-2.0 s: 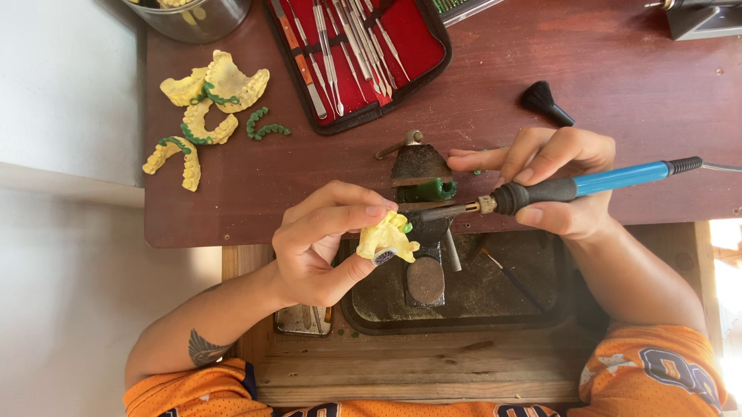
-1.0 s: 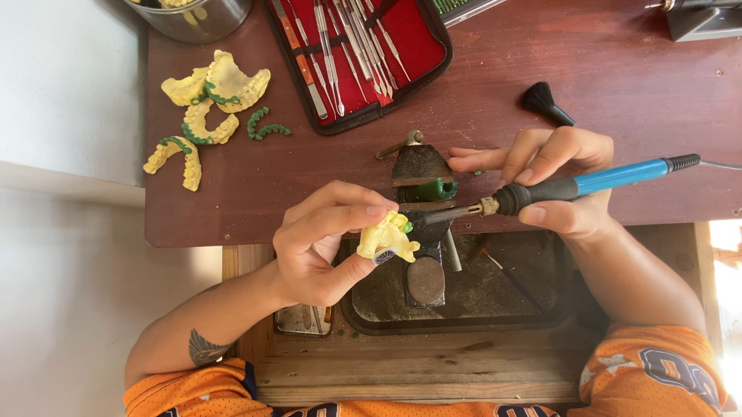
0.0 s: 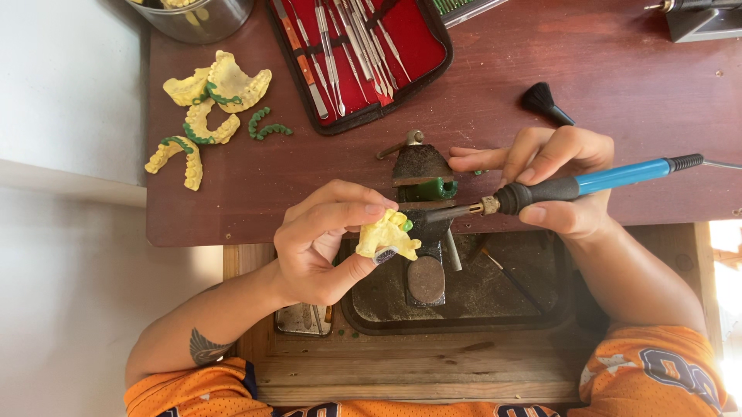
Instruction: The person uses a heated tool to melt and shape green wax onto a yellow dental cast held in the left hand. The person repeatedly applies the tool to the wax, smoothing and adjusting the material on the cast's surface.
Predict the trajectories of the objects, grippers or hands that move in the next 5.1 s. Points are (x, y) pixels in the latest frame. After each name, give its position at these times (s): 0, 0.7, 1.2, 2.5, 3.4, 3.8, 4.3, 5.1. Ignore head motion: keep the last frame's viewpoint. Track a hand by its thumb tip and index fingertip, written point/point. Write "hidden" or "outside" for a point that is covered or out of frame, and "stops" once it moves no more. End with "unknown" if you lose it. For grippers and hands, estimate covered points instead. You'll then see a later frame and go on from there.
yellow dental cast with a green wax tooth: (387, 235) (386, 236) (384, 235) (376, 226) (375, 221) (372, 209) (369, 215) (364, 228)
blue-handled soldering iron: (563, 189) (562, 189) (562, 186) (559, 190) (571, 180) (589, 171) stops
left hand: (375, 252)/(376, 214) (374, 254)/(377, 215) (370, 255)/(376, 212) (372, 247)/(357, 205) (366, 237)/(361, 200) (358, 215)/(371, 168) (359, 220)/(377, 176) (343, 215)/(346, 196)
right hand: (528, 213)/(532, 184) (527, 213)/(532, 183) (529, 211)/(533, 179) (522, 217)/(528, 184) (541, 207)/(545, 171) (564, 196)/(566, 160) stops

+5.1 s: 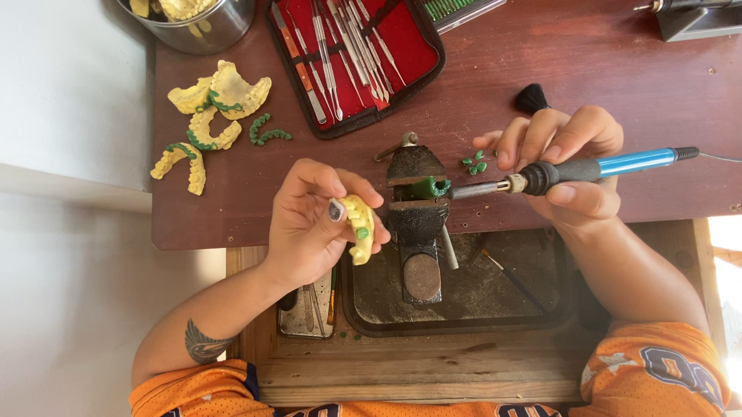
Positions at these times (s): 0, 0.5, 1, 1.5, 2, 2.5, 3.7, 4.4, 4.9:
yellow dental cast with a green wax tooth: (358, 226) (330, 223) (354, 208) (351, 220) (370, 230) (370, 239) (376, 244) (371, 228) (372, 224)
left hand: (338, 214)/(341, 196) (315, 175)/(355, 174) (370, 247)/(362, 175) (371, 239)/(351, 192) (369, 245)/(379, 188) (400, 272)/(385, 207) (400, 272)/(382, 229) (374, 278)/(372, 198) (377, 268)/(374, 195)

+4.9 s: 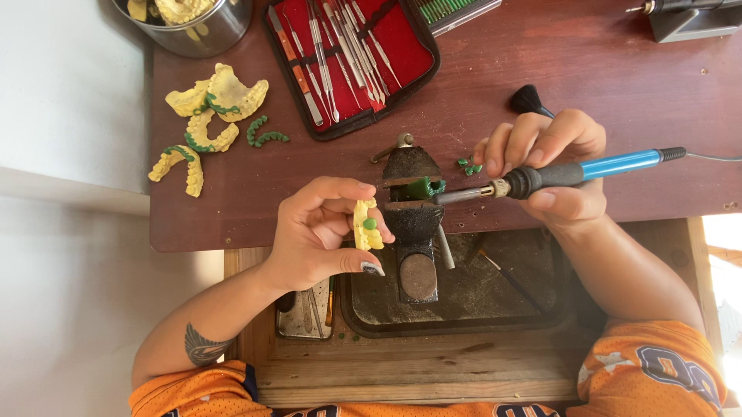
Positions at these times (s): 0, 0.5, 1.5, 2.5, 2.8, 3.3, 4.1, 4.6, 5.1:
yellow dental cast with a green wax tooth: (368, 225) (365, 230) (367, 225) (407, 248) (396, 238) (385, 239) stops
blue-handled soldering iron: (563, 174) (560, 178) (564, 179) (590, 162) (588, 162) (584, 160) stops
left hand: (373, 268)/(369, 196) (374, 256)/(370, 209) (363, 256)/(358, 190) (423, 263)/(427, 227) (414, 260)/(404, 209) (399, 269)/(388, 217) stops
right hand: (540, 201)/(541, 164) (526, 207)/(535, 168) (526, 214)/(540, 172) (536, 190)/(543, 152) (534, 191)/(541, 154) (535, 187)/(542, 152) (532, 185)/(537, 147) stops

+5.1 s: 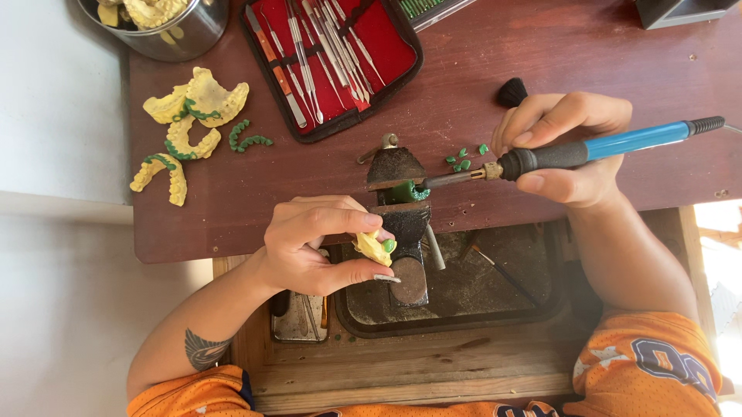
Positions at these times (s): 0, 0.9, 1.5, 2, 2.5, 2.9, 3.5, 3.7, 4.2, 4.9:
yellow dental cast with a green wax tooth: (373, 247) (373, 247) (376, 252) (378, 254) (385, 259) (388, 259) (374, 243) (370, 238) (368, 230) (371, 229)
blue-handled soldering iron: (572, 153) (573, 153) (569, 176) (544, 189) (545, 194) (544, 189) (542, 180) (540, 178) (524, 178) (520, 183)
left hand: (390, 275)/(375, 224) (388, 277)/(377, 225) (398, 269)/(385, 237) (396, 268)/(381, 243) (391, 268)/(385, 250) (394, 269)/(388, 253) (381, 275)/(372, 220) (366, 270)/(364, 211) (361, 257)/(353, 200) (363, 252)/(350, 201)
right hand: (522, 182)/(526, 144) (523, 180)/(526, 144) (527, 211)/(527, 168) (513, 227)/(504, 193) (514, 238)/(506, 203) (513, 230)/(504, 196) (513, 215)/(504, 182) (511, 212)/(504, 177) (496, 213)/(496, 171) (487, 218)/(491, 177)

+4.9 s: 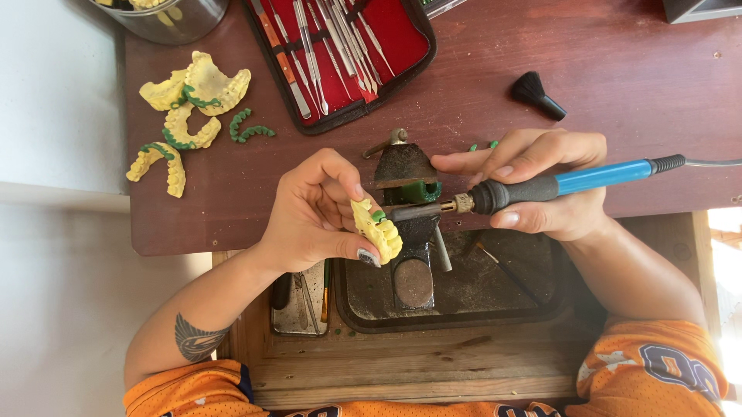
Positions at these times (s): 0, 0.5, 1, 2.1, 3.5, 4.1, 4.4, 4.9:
yellow dental cast with a green wax tooth: (377, 231) (376, 229) (371, 231) (360, 225) (373, 256) stops
blue-handled soldering iron: (538, 189) (543, 186) (545, 186) (562, 186) (553, 198) stops
left hand: (369, 255)/(355, 201) (368, 255)/(357, 199) (359, 261)/(357, 198) (348, 282)/(369, 196) (356, 281)/(392, 229) stops
right hand: (500, 224)/(508, 181) (512, 220)/(512, 180) (513, 221)/(512, 178) (534, 221)/(534, 176) (512, 236)/(513, 200) stops

